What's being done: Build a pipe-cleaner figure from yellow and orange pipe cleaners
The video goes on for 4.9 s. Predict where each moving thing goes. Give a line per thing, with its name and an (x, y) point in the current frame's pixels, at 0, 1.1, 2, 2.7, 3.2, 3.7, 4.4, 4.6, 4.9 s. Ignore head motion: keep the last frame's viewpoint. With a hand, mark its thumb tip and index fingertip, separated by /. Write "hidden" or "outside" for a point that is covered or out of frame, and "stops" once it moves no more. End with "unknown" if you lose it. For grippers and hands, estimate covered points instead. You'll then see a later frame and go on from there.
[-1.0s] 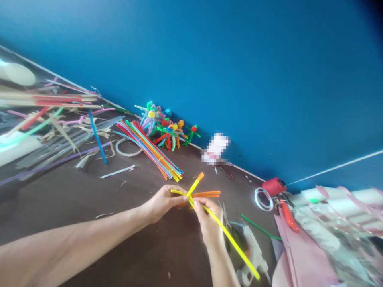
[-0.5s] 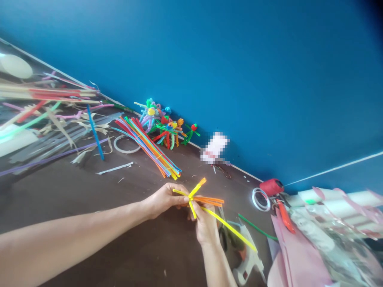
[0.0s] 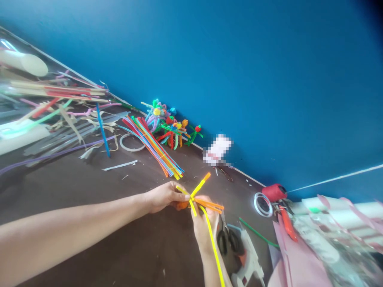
yellow and orange pipe-cleaner figure: (192, 199) (189, 211) (187, 205) (187, 196) (187, 192) (184, 185) (188, 209) stops
left hand: (191, 199)/(187, 204) (190, 213)/(189, 214) (191, 205)/(185, 209) (189, 194)/(188, 200) (187, 191)/(186, 192) (183, 185)/(182, 185) (190, 212)/(188, 207) (192, 210)/(188, 205) (194, 208)/(189, 208)
right hand: (193, 201)/(192, 201) (193, 210)/(192, 210) (192, 208)/(187, 210) (191, 208)/(189, 206) (194, 212)/(189, 205) (197, 202)/(192, 202) (198, 204)/(194, 204) (193, 211)/(190, 209) (193, 209)/(189, 209)

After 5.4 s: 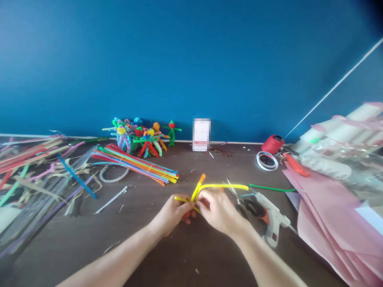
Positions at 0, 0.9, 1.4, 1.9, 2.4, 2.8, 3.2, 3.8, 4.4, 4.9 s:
yellow and orange pipe-cleaner figure: (193, 202) (186, 198) (190, 197) (190, 198) (191, 199) (187, 198) (187, 206) (191, 205) (182, 191) (187, 208)
left hand: (197, 202)/(196, 209) (188, 196)/(187, 201) (191, 198)/(190, 201) (191, 199)/(190, 204) (194, 202)/(192, 203) (189, 198)/(188, 199) (191, 208)/(188, 210) (195, 207)/(194, 210) (183, 189)/(183, 196) (188, 210)/(188, 212)
right hand: (201, 201)/(198, 206) (206, 192)/(202, 183) (196, 203)/(194, 201) (196, 204)/(195, 207) (202, 202)/(195, 202) (196, 200)/(191, 202) (195, 209)/(194, 211) (199, 203)/(198, 207) (196, 199)/(188, 197) (195, 207)/(199, 208)

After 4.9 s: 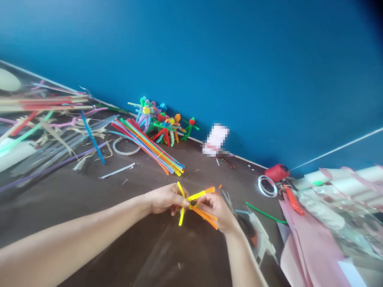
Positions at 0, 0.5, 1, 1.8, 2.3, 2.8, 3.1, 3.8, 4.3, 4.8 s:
yellow and orange pipe-cleaner figure: (188, 203) (190, 205) (189, 191) (190, 194) (189, 193) (188, 189) (185, 183) (190, 188) (191, 191) (192, 194)
left hand: (190, 206)/(188, 207) (190, 209)/(193, 215) (192, 191)/(191, 198) (194, 195)/(191, 203) (193, 192)/(190, 201) (194, 188)/(190, 195) (190, 184)/(185, 187) (195, 193)/(192, 192) (194, 193)/(192, 194) (196, 197)/(193, 197)
right hand: (196, 205)/(197, 208) (199, 204)/(195, 207) (201, 201)/(195, 206) (198, 201)/(194, 197) (199, 201)/(190, 197) (200, 199)/(194, 197) (203, 192)/(200, 195) (200, 196)/(195, 194) (199, 193)/(193, 196) (197, 196)/(194, 197)

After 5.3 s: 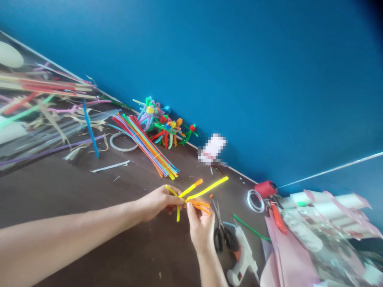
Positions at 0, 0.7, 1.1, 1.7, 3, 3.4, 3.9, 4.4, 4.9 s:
right hand: (189, 203)/(186, 204) (190, 204)/(184, 206) (184, 206)/(186, 202) (192, 205)/(185, 202) (190, 201)/(187, 196) (189, 203)/(188, 197) (190, 202)/(190, 199) (188, 206)/(186, 208) (187, 207)/(188, 203)

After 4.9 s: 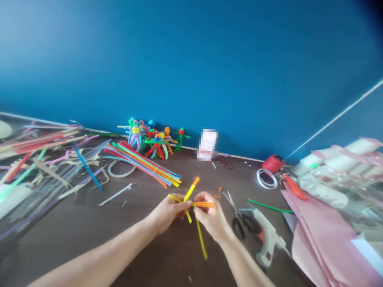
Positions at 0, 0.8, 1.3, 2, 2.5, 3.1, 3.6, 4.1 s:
yellow and orange pipe-cleaner figure: (188, 203) (188, 206) (186, 204) (185, 208) (188, 216) (186, 204) (183, 200) (185, 209)
left hand: (195, 202)/(190, 209) (195, 206)/(191, 211) (194, 205)/(189, 205) (193, 211)/(187, 214) (197, 223)/(192, 226) (193, 202)/(191, 207) (192, 198)/(189, 201) (193, 212)/(189, 216)
right hand: (196, 209)/(196, 204) (194, 210)/(196, 209) (198, 208)/(196, 213) (199, 215)/(203, 221) (200, 216)/(201, 220) (200, 207)/(197, 213) (199, 204)/(194, 205) (196, 214)/(196, 214)

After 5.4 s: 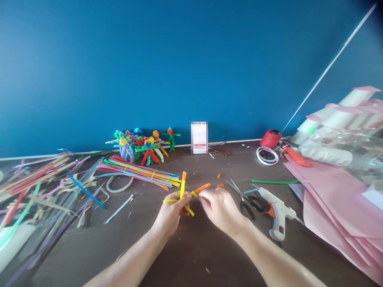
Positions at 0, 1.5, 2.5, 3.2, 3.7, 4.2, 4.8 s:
yellow and orange pipe-cleaner figure: (185, 200) (191, 209) (191, 213) (191, 208) (189, 206) (187, 211) (187, 209)
left hand: (192, 194)/(191, 197) (198, 204)/(196, 204) (194, 207)/(192, 207) (195, 203)/(194, 204) (196, 200)/(195, 205) (194, 204)/(195, 207) (192, 200)/(194, 200)
right hand: (203, 197)/(200, 202) (200, 199)/(199, 201) (202, 203)/(207, 206) (206, 196)/(202, 198) (198, 202)/(198, 205) (198, 204)/(194, 209) (197, 204)/(188, 196)

